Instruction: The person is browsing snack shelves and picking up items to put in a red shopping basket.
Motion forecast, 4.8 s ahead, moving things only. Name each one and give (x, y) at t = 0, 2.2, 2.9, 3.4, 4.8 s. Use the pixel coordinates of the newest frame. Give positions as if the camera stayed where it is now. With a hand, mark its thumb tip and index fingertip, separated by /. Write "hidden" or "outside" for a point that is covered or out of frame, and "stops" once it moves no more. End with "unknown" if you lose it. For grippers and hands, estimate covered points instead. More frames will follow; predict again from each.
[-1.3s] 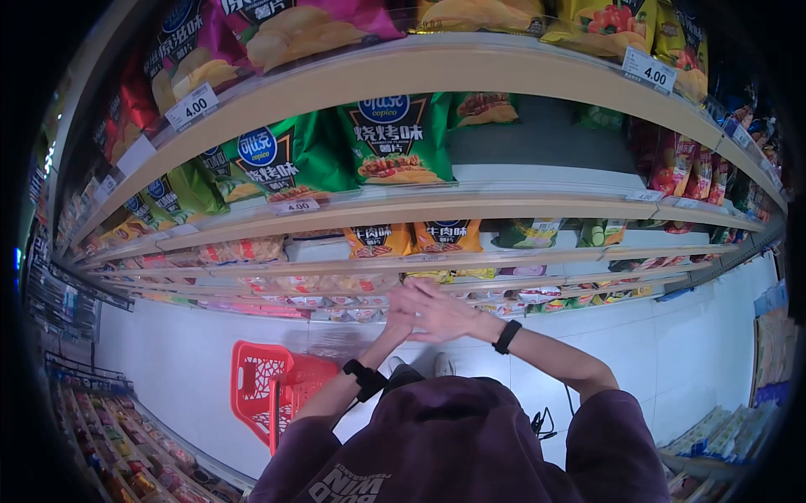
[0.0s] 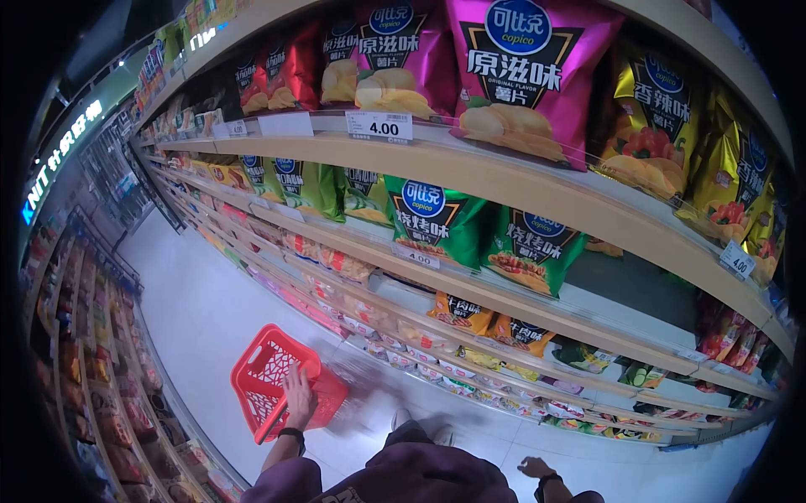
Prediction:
red shopping basket: (285, 384) (270, 399) (277, 401) (281, 405) (293, 416)
left hand: (313, 394)/(302, 371) (294, 406)/(288, 397) (296, 404)/(289, 398) (295, 408)/(291, 400) (311, 452)/(303, 444)
right hand: (516, 468)/(522, 464) outside outside outside outside

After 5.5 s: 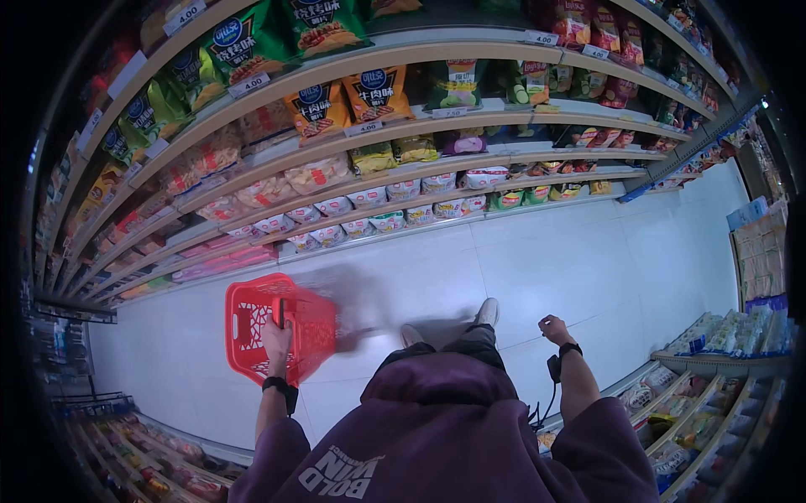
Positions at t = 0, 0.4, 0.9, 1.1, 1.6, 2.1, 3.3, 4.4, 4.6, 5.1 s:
red shopping basket: (277, 329) (286, 333) (308, 328) (316, 327) (321, 327) (327, 325) (333, 332) stops
left hand: (287, 322)/(275, 318) (318, 309)/(299, 303) (350, 295)/(331, 289) (338, 290)/(320, 287) (376, 288)/(357, 282) (382, 294)/(370, 295) (482, 284)/(478, 286) (484, 292)/(480, 294) stops
right hand: (539, 323)/(541, 324) (568, 323)/(569, 326) (586, 302)/(585, 304) (599, 306)/(598, 308) (599, 298)/(599, 301) (533, 228)/(534, 224) (490, 195)/(475, 177) (486, 185)/(481, 166) (480, 181)/(479, 165) (490, 182)/(483, 168)

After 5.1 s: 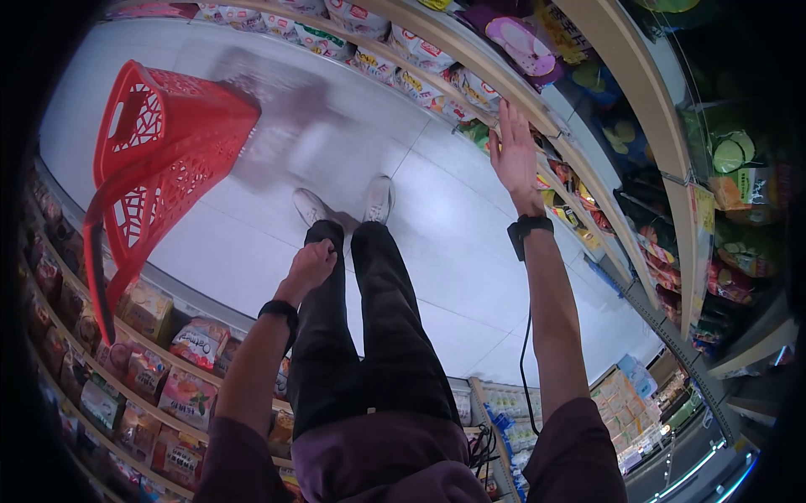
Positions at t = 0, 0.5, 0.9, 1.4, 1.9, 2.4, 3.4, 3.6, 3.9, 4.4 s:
red shopping basket: (166, 153) (166, 153) (166, 153) (157, 150) (162, 136) stops
left hand: (334, 255)/(329, 250) (328, 260)/(322, 255) (299, 263)/(295, 254) (98, 319)/(70, 302) (113, 279)/(101, 269) (113, 282)/(99, 269) (113, 282)/(96, 263) (111, 285)/(97, 271) (110, 285)/(99, 281) (109, 287)/(94, 273)
right hand: (490, 132)/(504, 102) (474, 128)/(497, 94) (466, 252)/(466, 241) (449, 306)/(455, 289) (437, 365)/(437, 349) (428, 370)/(426, 357) (417, 376)/(416, 362) (418, 374)/(416, 361) (416, 376)/(415, 363) (412, 378)/(412, 364)

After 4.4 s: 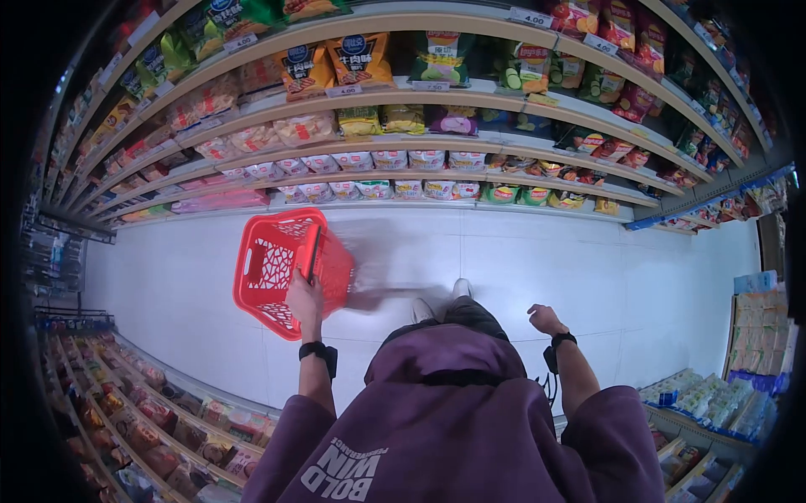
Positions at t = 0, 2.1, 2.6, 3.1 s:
red shopping basket: (292, 270) (288, 270) (288, 261) (289, 253)
right hand: (534, 318)/(528, 313) (517, 318)/(515, 313) unknown

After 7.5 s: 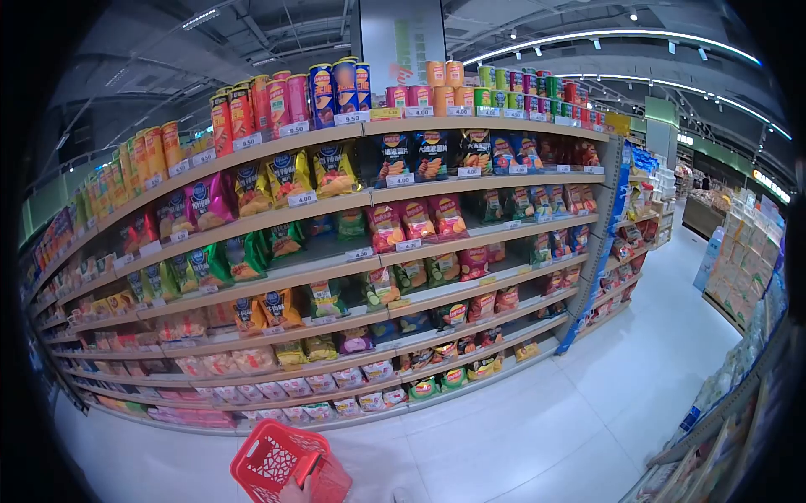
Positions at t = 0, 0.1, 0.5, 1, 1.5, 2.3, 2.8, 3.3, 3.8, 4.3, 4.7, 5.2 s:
red shopping basket: hidden (287, 466) (289, 470) (280, 474) (265, 475) (234, 468) (218, 459) (206, 450) (203, 438) (187, 432) (173, 432) (161, 429)

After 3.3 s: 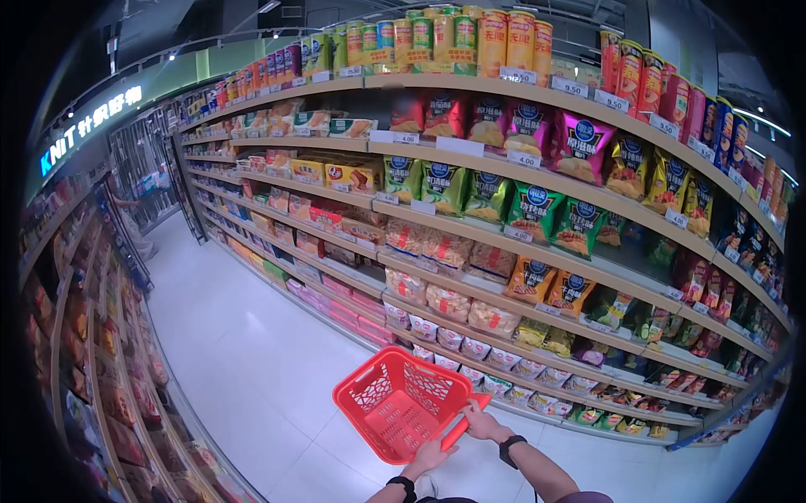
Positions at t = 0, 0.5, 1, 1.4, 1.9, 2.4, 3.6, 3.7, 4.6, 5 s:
red shopping basket: (401, 405) (404, 389) (382, 372) (353, 357) (332, 343) (319, 342) (280, 305) (276, 306) (248, 280) (238, 271)
left hand: (459, 448)/(444, 442) (448, 427)/(435, 422) (425, 408)/(415, 406) (392, 396)/(384, 392) (365, 387)/(359, 382) (362, 376)/(356, 375) (315, 329)/(310, 327) (311, 330)/(307, 327) (264, 297)/(265, 295) (257, 289)/(260, 284)
right hand: (470, 431)/(463, 412) (457, 410)/(450, 391) (434, 392)/(427, 372) (406, 380)/(400, 362) (380, 372)/(379, 358) (380, 368)/(377, 356) (328, 316)/(323, 305) (324, 315)/(319, 305) (282, 289)/(281, 281) (271, 276)/(271, 268)

